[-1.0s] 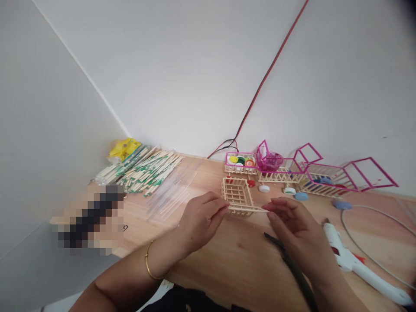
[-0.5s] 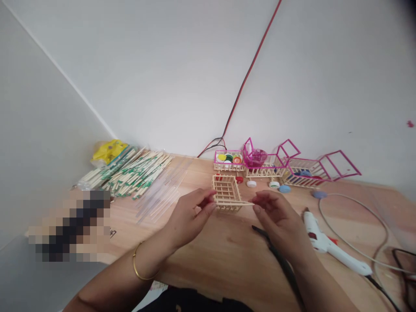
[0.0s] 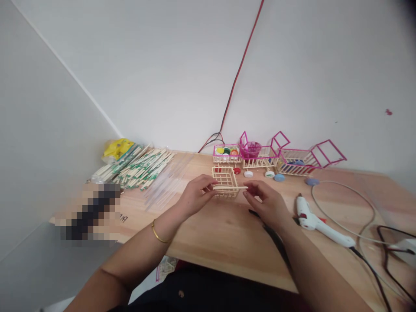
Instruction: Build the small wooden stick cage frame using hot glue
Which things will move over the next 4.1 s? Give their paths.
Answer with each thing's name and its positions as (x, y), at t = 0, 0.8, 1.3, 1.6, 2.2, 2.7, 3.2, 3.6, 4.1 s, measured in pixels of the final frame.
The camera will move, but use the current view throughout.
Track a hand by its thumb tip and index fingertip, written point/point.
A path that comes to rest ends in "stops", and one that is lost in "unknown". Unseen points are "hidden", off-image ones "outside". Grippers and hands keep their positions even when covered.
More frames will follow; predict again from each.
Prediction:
unpainted wooden stick cage frame: (225, 183) (226, 185) (225, 185) (225, 184) (230, 213) (228, 203) (229, 196) (228, 197) (226, 204)
left hand: (217, 191)/(220, 184) (219, 190)/(220, 188) (215, 194)/(219, 180) (213, 197)/(221, 190) (214, 209)/(217, 209) (207, 189)/(212, 173) (211, 203)/(211, 163) (216, 196)/(214, 164) (215, 194)/(217, 168)
right hand: (245, 192)/(244, 185) (242, 191)/(239, 190) (248, 189)/(252, 186) (261, 184)/(269, 197) (254, 227)/(243, 181) (242, 225)/(239, 187) (234, 213)/(240, 186) (233, 217)/(237, 188) (231, 238)/(236, 198)

